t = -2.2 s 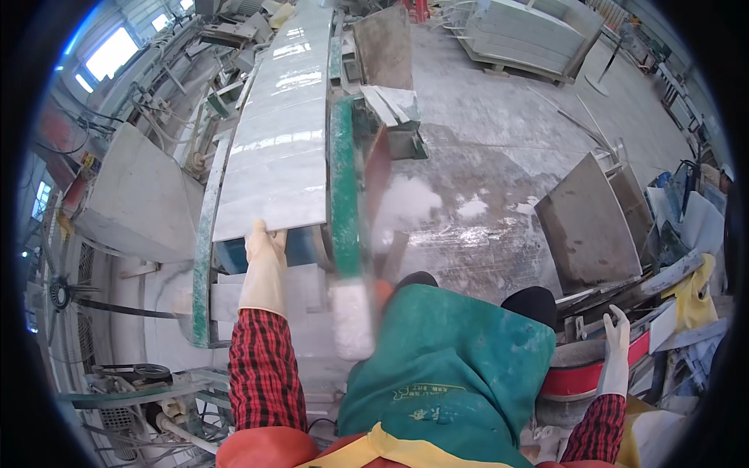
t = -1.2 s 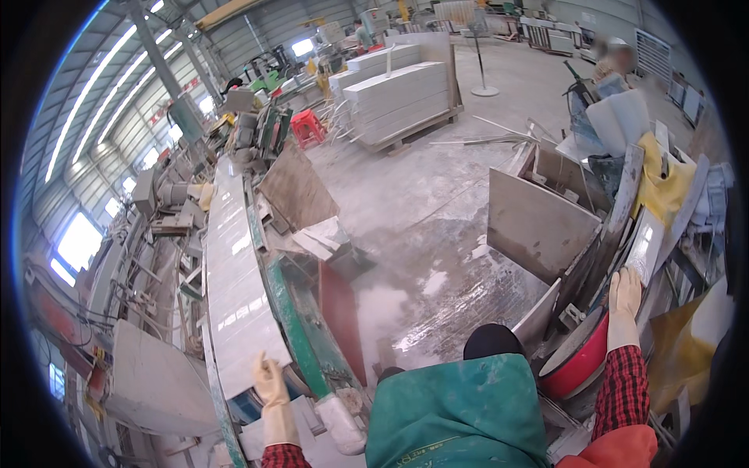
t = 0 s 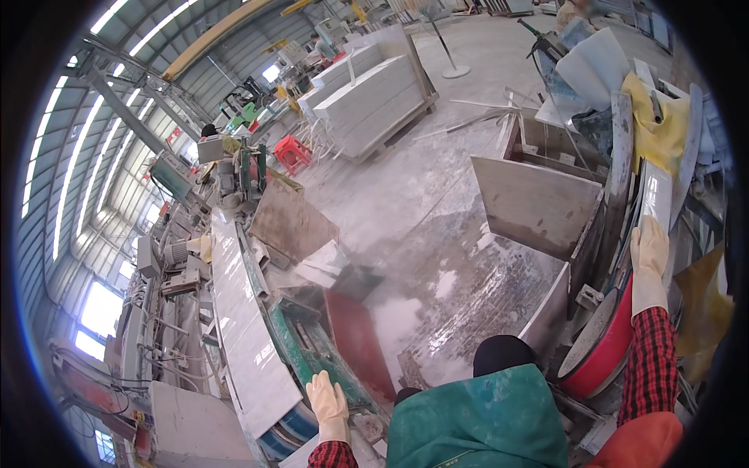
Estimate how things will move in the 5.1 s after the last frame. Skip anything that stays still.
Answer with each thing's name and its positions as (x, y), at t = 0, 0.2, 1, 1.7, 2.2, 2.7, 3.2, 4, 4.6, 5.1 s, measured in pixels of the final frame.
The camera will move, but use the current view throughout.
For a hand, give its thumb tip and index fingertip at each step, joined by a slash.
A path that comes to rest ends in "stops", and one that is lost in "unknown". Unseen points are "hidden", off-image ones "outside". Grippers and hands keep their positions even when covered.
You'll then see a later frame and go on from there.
light grey polished stone tile: (654, 208) (654, 208) (654, 208) (654, 208) (654, 208) (653, 227) (652, 232) (644, 270) (643, 272) (660, 226)
left hand: (336, 385)/(324, 373) (335, 385)/(322, 373) (336, 385)/(323, 373) (338, 385)/(324, 373) (338, 384)/(325, 373) (338, 383)/(326, 375) (338, 382)/(328, 378) (337, 385)/(325, 374) (337, 384)/(326, 376) (315, 374)/(315, 367)
right hand: (640, 230)/(647, 219) (640, 231)/(647, 220) (636, 240)/(645, 228) (634, 248)/(643, 235) (634, 252)/(642, 241) (633, 254)/(643, 241) (630, 264)/(641, 247) (637, 250)/(645, 228) (626, 288)/(651, 261) (651, 260)/(655, 238)

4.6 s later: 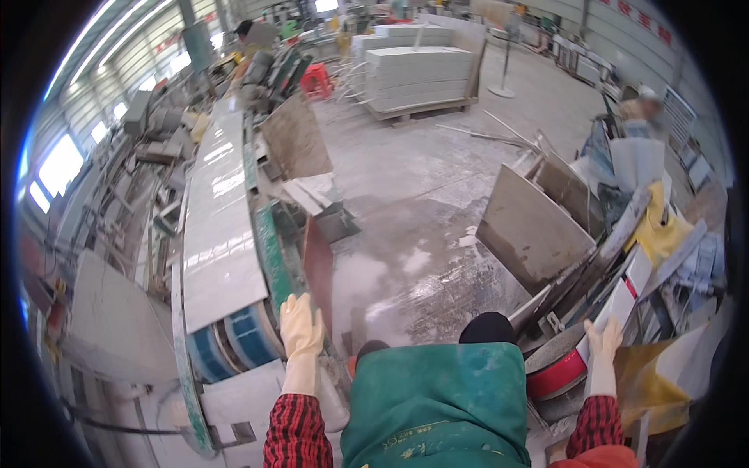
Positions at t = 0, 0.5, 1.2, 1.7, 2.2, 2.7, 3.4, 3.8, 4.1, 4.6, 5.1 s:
light grey polished stone tile: (609, 318) (634, 291) (250, 300) (232, 326) (232, 325) (231, 326) (229, 320) (227, 320) (226, 316) (228, 319) (224, 308)
left hand: (315, 312)/(307, 299) (293, 293)/(293, 286) (263, 299)/(267, 291) (230, 331)/(231, 329) (227, 326)/(230, 324) (224, 326)/(228, 324) (224, 322)/(230, 322) (225, 319)/(230, 320) (220, 318)/(229, 318) (221, 326)/(230, 326) (256, 320)/(240, 309)
right hand: (590, 326)/(615, 315) (618, 313)/(624, 300) (310, 312)/(277, 288) (498, 262)/(496, 240) (580, 295)/(585, 282) (573, 297)/(578, 281) (565, 309)/(567, 294) (566, 309)/(569, 293) (564, 309)/(566, 294) (576, 308)/(579, 293) (608, 303)/(619, 295)

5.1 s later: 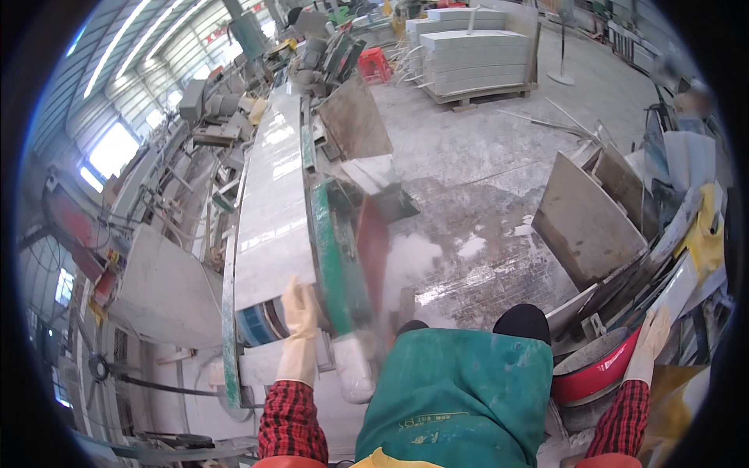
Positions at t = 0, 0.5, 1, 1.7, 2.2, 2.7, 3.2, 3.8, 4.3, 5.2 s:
light grey polished stone tile: (672, 295) (672, 295) (672, 295) (672, 295) (672, 295) (672, 295) (672, 295) (661, 313) (655, 321) (656, 327)
left hand: (307, 289)/(293, 277) (347, 283)/(340, 266) (340, 286)/(336, 269) (328, 287)/(329, 269) (331, 286)/(330, 268) (336, 286)/(333, 269) (336, 284)/(333, 267) (339, 283)/(337, 267) (340, 284)/(337, 267) (353, 280)/(347, 268)
right hand: (654, 312)/(666, 305) (659, 306)/(672, 298) (671, 295)/(680, 286) (675, 290)/(684, 282) (675, 290)/(684, 282) (673, 291)/(681, 283) (670, 292)/(679, 284) (668, 294)/(677, 286) (664, 295)/(674, 288) (634, 333)/(657, 325)

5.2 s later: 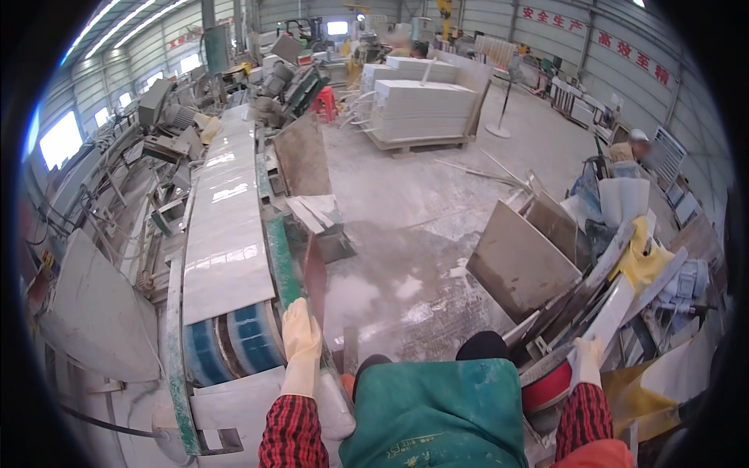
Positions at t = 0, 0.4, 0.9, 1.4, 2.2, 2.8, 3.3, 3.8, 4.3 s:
light grey polished stone tile: (602, 328) (512, 257) (262, 303) (227, 329) (227, 329) (226, 324) (224, 321) (225, 320) (225, 310)
left hand: (308, 317)/(302, 305) (407, 278)/(406, 272) (250, 322)/(252, 314) (216, 339)/(221, 335) (214, 333)/(220, 331) (215, 330)/(221, 328) (212, 327)/(215, 324) (207, 332)/(218, 334) (270, 313)/(260, 302)
right hand: (576, 343)/(596, 333) (521, 294)/(520, 257) (387, 295)/(366, 274) (565, 314)/(571, 297) (577, 339)/(586, 324) (573, 346)/(581, 331) (566, 351)/(577, 334) (567, 348)/(581, 330) (594, 323)/(603, 319)

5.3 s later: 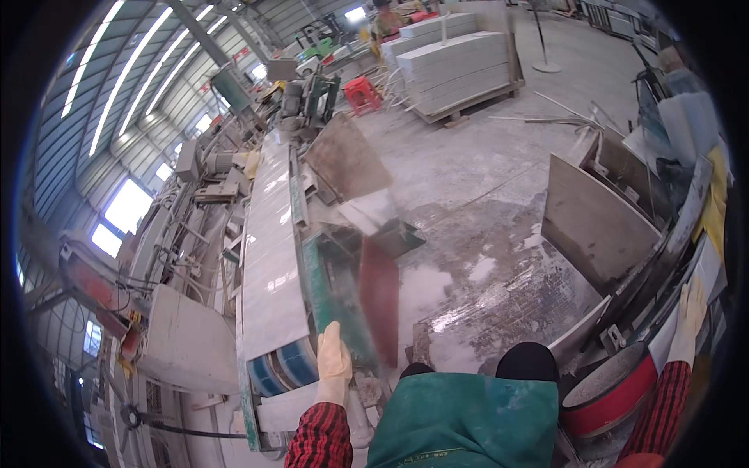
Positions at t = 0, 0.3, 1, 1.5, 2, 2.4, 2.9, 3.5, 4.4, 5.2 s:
light grey polished stone tile: (700, 287) (700, 287) (682, 320) (677, 326) (691, 309) (579, 240) (273, 346) (275, 360) (280, 352) (277, 351)
left hand: (337, 341)/(337, 327) (336, 341)/(336, 327) (344, 340)/(342, 329) (343, 339)/(344, 335) (354, 341)/(347, 331) (359, 313)/(361, 304) (293, 347)/(289, 338) (277, 368)/(273, 365) (277, 357)/(278, 353) (266, 362)/(269, 361)
right hand: (688, 288)/(698, 274) (689, 285)/(699, 272) (661, 329)/(680, 320) (649, 342)/(671, 337) (677, 317)/(683, 311) (583, 279)/(595, 236) (338, 351)/(305, 330) (652, 284)/(660, 259) (673, 329)/(685, 318) (665, 331)/(681, 314)

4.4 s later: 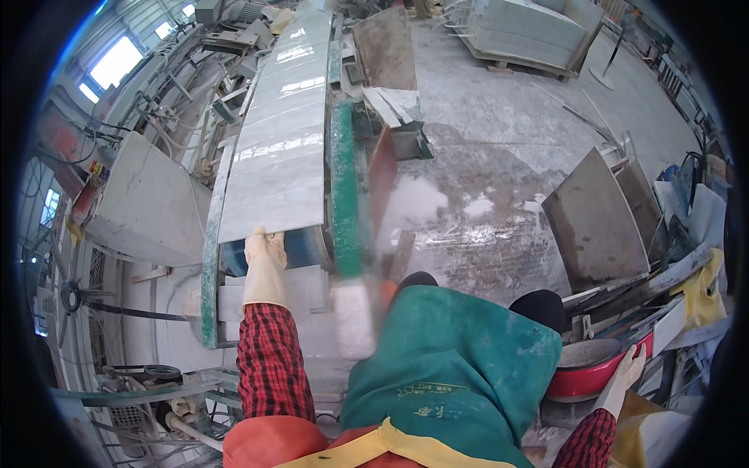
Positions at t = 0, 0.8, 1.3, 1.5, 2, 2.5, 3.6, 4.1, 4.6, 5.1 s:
light grey polished stone tile: (272, 220) (275, 216) (284, 208) stops
left hand: (262, 226)/(263, 222) (252, 229)/(252, 229) (362, 223)/(357, 198) (364, 224)/(360, 199) (357, 225)/(355, 198) (355, 224)/(354, 199) stops
right hand: (635, 348)/(645, 346) (634, 344)/(649, 339) (645, 327)/(652, 330) (652, 330)/(650, 340) (649, 331)/(657, 332) (647, 331)/(654, 334) (641, 336)/(648, 337) (638, 338)/(645, 339) (631, 340)/(641, 341) (637, 334)/(651, 331)

